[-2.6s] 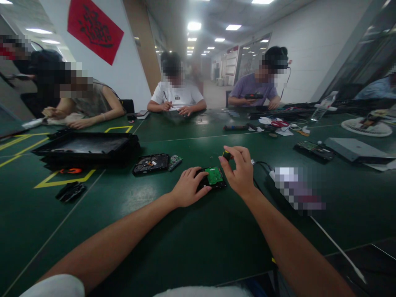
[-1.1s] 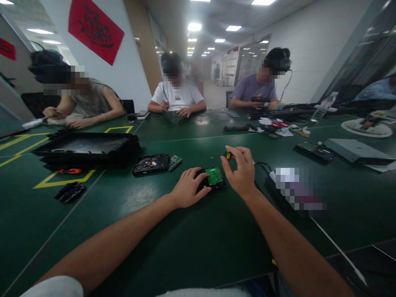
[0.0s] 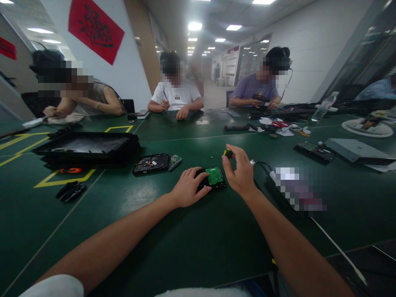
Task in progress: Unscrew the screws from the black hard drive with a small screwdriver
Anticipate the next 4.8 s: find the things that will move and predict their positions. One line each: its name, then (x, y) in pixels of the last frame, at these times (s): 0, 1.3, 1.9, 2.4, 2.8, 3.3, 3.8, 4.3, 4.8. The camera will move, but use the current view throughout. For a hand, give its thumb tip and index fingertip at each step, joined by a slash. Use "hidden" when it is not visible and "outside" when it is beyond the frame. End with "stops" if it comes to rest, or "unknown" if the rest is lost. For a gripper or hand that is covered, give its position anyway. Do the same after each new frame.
right hand: (225, 158)/(226, 146) (226, 158)/(226, 145) (230, 151)/(225, 148) (232, 148)/(224, 156) (230, 149)/(226, 157) (233, 147)/(222, 158) (232, 148)/(225, 155) (233, 148)/(223, 160) (233, 148)/(222, 158)

